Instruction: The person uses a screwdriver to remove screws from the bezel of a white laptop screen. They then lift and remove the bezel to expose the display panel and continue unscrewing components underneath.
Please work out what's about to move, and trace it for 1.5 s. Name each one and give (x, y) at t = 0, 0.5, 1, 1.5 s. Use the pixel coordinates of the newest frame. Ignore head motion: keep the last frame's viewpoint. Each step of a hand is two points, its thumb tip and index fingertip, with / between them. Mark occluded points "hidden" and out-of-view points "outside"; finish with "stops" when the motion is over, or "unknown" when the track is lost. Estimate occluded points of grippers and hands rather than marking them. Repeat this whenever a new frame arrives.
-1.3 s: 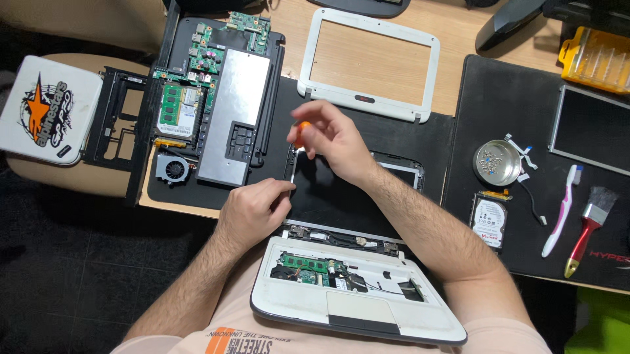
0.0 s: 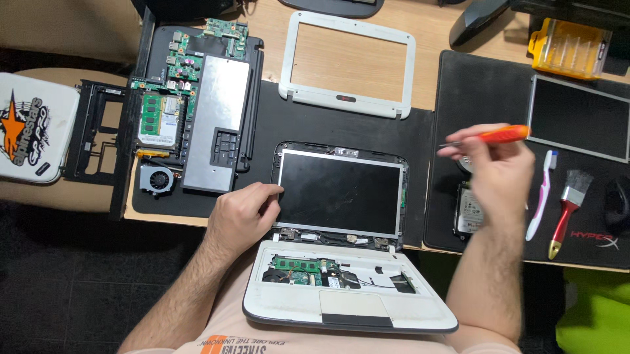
orange-handled screwdriver: (491, 137) (537, 128) (495, 150) (459, 184)
left hand: (270, 197)/(279, 191) (271, 197)/(280, 191) (270, 197)/(279, 190) (250, 194)/(259, 169)
right hand: (463, 131)/(458, 137) (519, 120)/(513, 125) (475, 146)/(464, 149) (438, 179)/(436, 171)

